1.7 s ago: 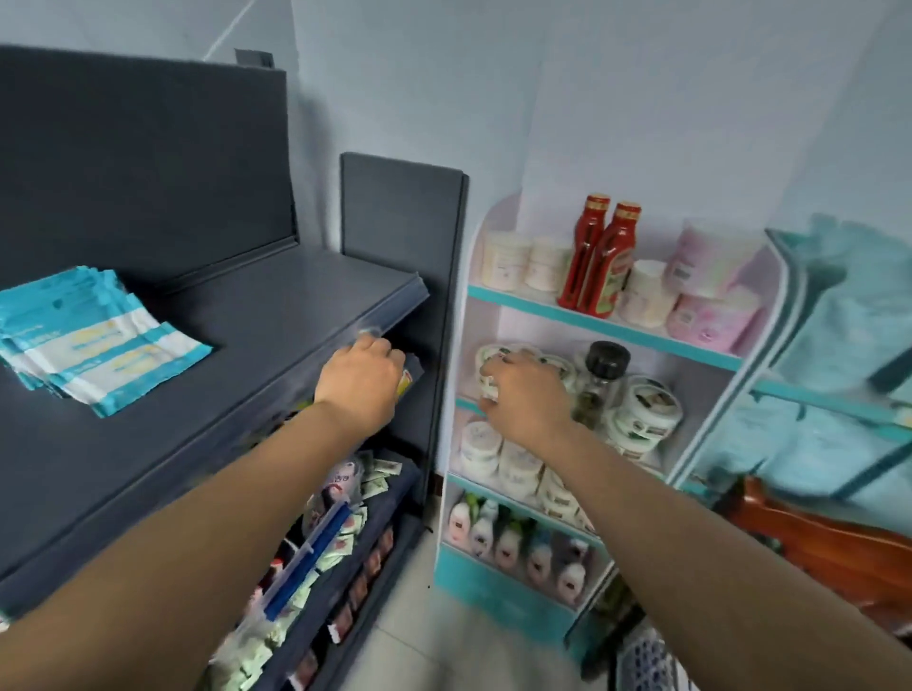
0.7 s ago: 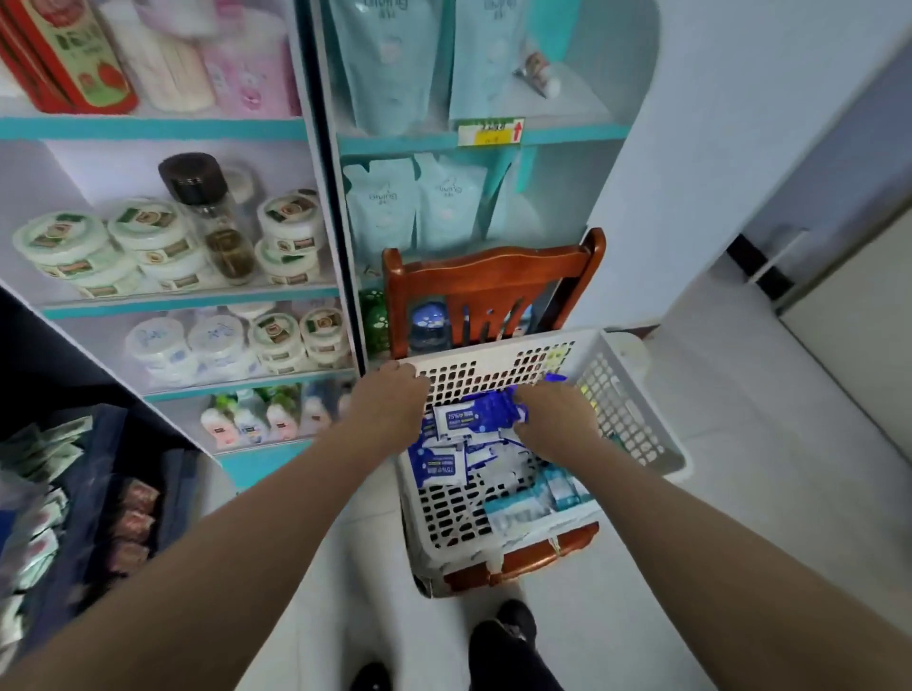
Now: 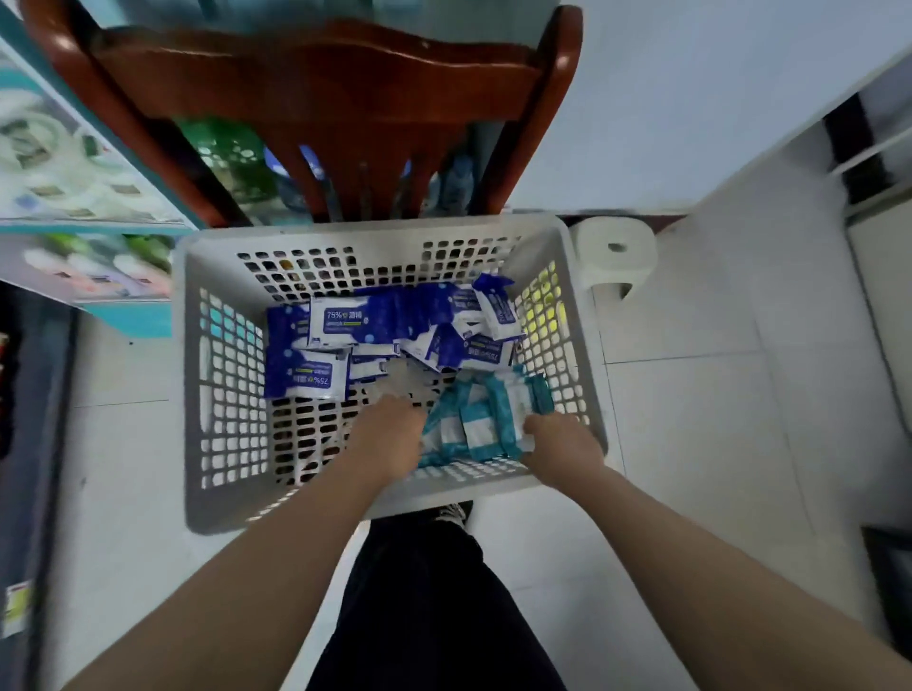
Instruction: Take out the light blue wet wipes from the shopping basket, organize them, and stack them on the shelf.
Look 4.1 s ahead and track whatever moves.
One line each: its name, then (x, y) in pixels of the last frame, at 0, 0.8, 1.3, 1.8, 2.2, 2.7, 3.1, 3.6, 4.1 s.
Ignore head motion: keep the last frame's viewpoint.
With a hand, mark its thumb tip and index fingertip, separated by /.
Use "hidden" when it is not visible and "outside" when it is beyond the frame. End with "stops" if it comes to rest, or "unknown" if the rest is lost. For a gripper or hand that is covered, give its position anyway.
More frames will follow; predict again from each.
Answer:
light blue wet wipe packs: (502, 406) (518, 385) (515, 387) (513, 349) (510, 347) (511, 351) (507, 352) (498, 356) (484, 368)
light blue wet wipe packs: (445, 430) (445, 430) (445, 430) (495, 427) (473, 428) (470, 416) (449, 433) (414, 437) (399, 426)
left hand: (415, 438)/(412, 429) (507, 412)/(506, 396) (501, 391)/(501, 383) (492, 420)/(485, 408) (453, 430)/(455, 407) (455, 428)/(493, 388) (454, 424)/(484, 386) (395, 444)/(406, 415) (396, 414)/(388, 413)
right hand: (528, 449)/(529, 435) (513, 415)/(519, 394) (514, 428)/(513, 416) (526, 357)/(531, 332) (520, 350)/(519, 337) (519, 351)/(518, 343) (515, 353)/(514, 347) (504, 354)/(504, 346) (491, 366)/(491, 359)

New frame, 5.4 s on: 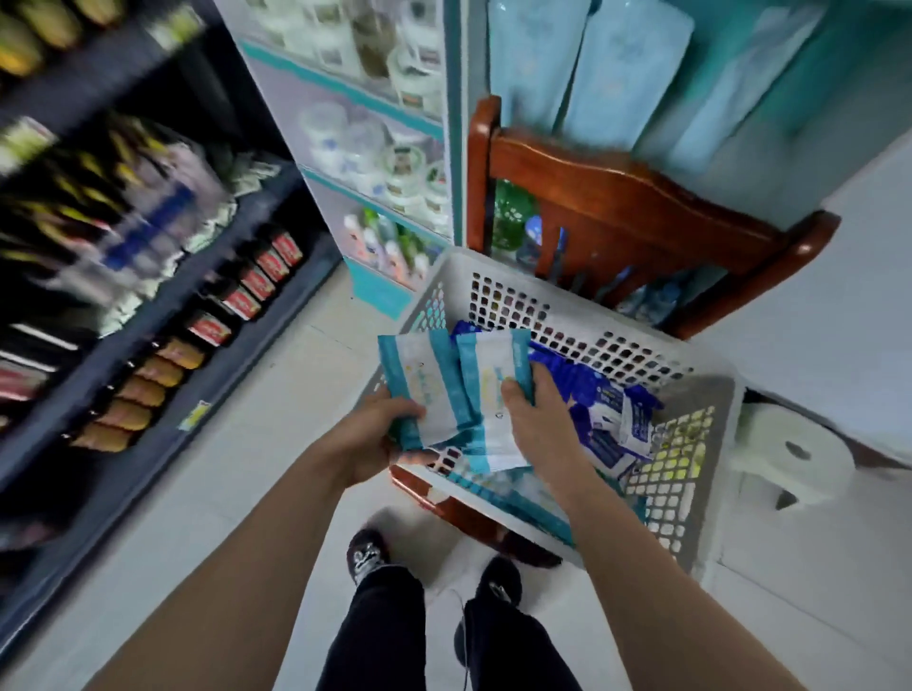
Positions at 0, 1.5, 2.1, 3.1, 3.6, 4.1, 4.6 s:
light blue wet wipe packs: (496, 396) outside outside outside outside outside outside
light blue wet wipe packs: (425, 385) outside outside outside outside outside outside
left hand: (424, 414)/(433, 391) outside outside outside outside outside outside
right hand: (504, 381)/(505, 365) outside outside outside outside outside outside

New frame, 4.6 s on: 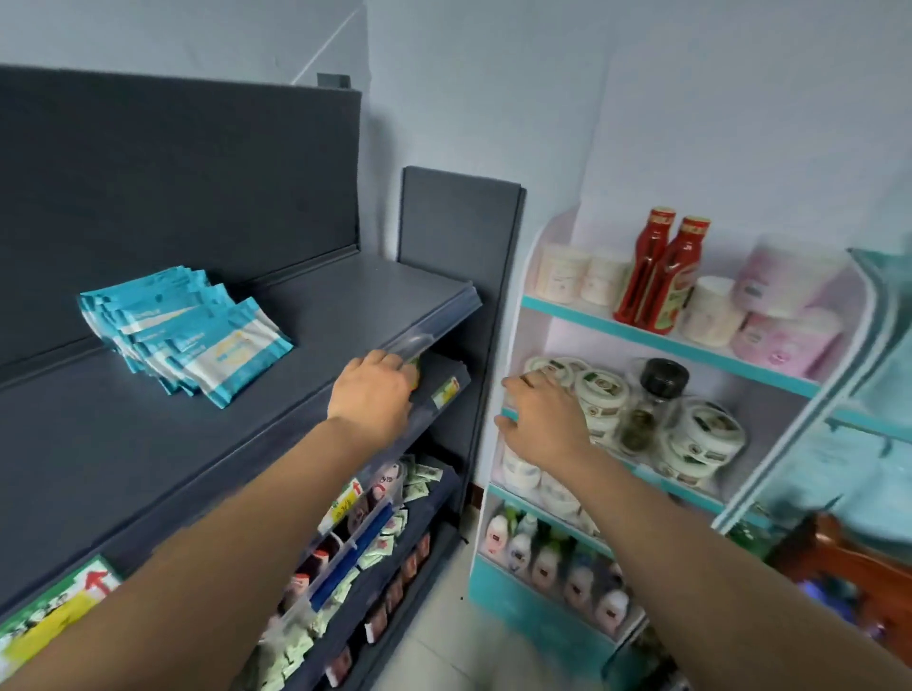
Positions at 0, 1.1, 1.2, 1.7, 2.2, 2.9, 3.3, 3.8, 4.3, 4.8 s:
left hand: (409, 394)/(410, 372) outside outside outside outside outside outside outside outside outside
right hand: (495, 412)/(503, 380) outside outside outside outside outside outside outside outside outside

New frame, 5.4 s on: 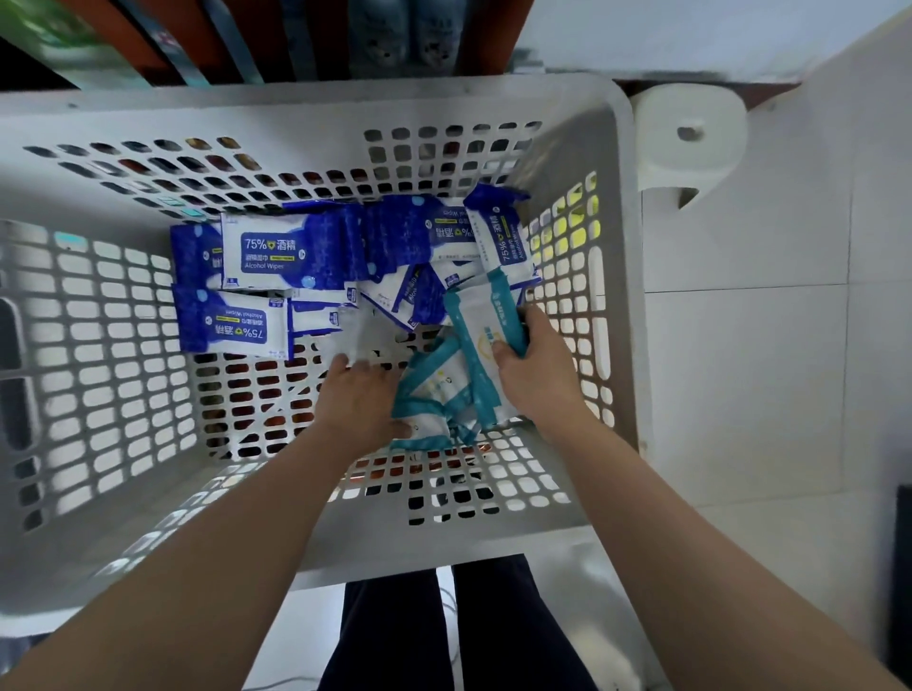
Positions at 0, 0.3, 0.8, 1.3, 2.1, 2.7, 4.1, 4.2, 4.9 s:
light blue wet wipe packs: (486, 339) (464, 346) (324, 337) outside hidden hidden hidden hidden hidden
light blue wet wipe packs: (430, 399) (412, 407) (199, 410) hidden hidden hidden hidden hidden hidden
left hand: (412, 423)/(394, 381) (379, 433)/(380, 409) (270, 439)/(225, 393) outside unknown
right hand: (495, 342)/(498, 318) (474, 353)/(475, 325) (332, 352)/(339, 301) unknown

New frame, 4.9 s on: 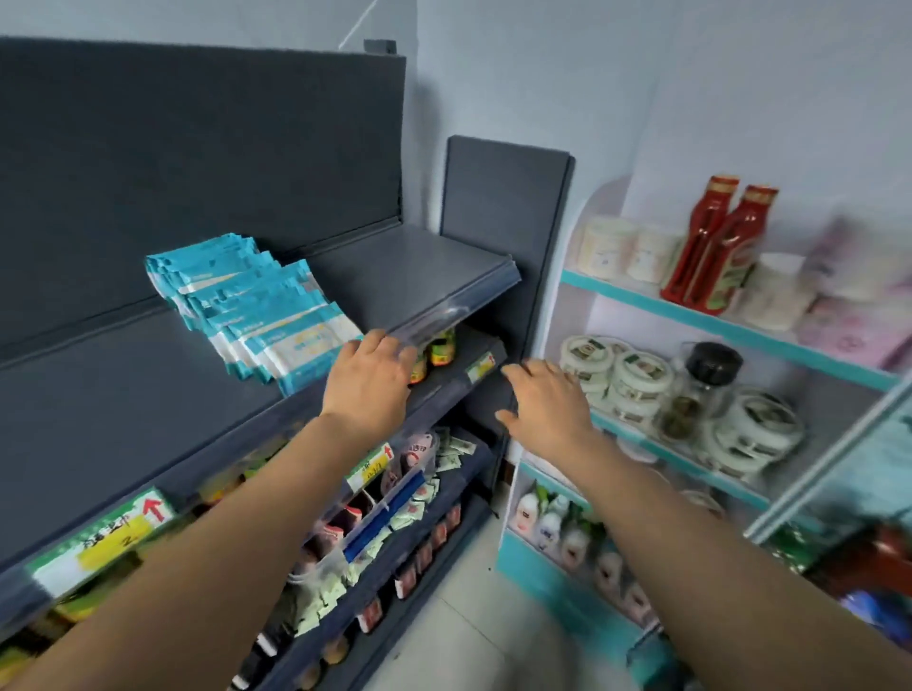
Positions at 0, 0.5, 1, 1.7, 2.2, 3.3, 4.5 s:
left hand: (398, 380)/(408, 351) (650, 547)/(663, 509) outside outside outside outside outside
right hand: (495, 406)/(505, 366) (816, 649)/(824, 589) outside outside outside outside outside

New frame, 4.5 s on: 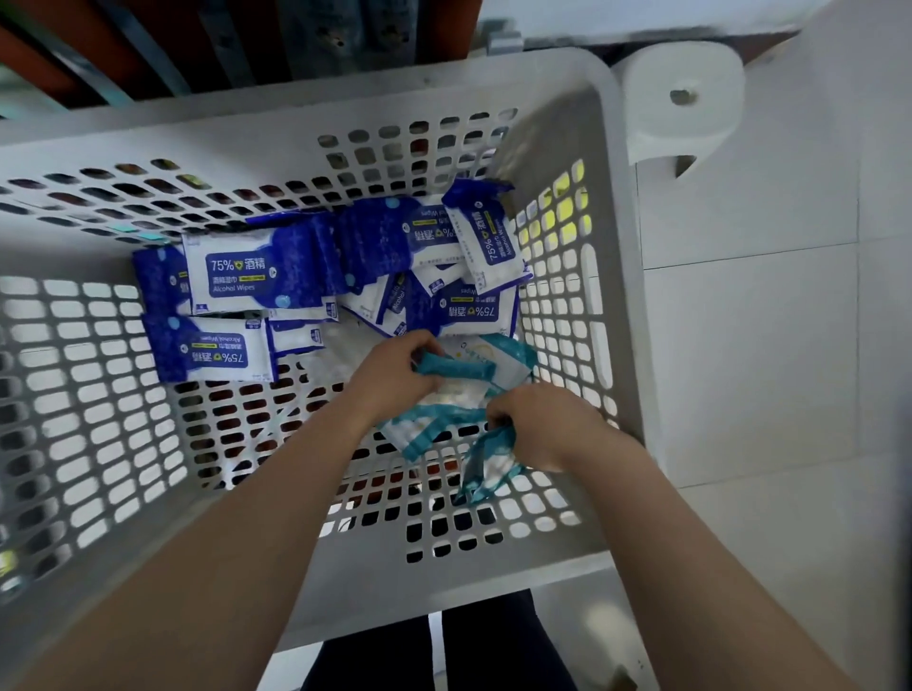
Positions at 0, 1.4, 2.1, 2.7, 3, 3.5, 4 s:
light blue wet wipe packs: (442, 399) (389, 401) outside hidden hidden hidden hidden
light blue wet wipe packs: (492, 459) (468, 449) (175, 487) hidden hidden hidden hidden
left hand: (438, 378)/(442, 358) (376, 391)/(362, 379) outside unknown
right hand: (521, 427)/(487, 427) (503, 442)/(460, 420) (94, 598)/(57, 523) unknown

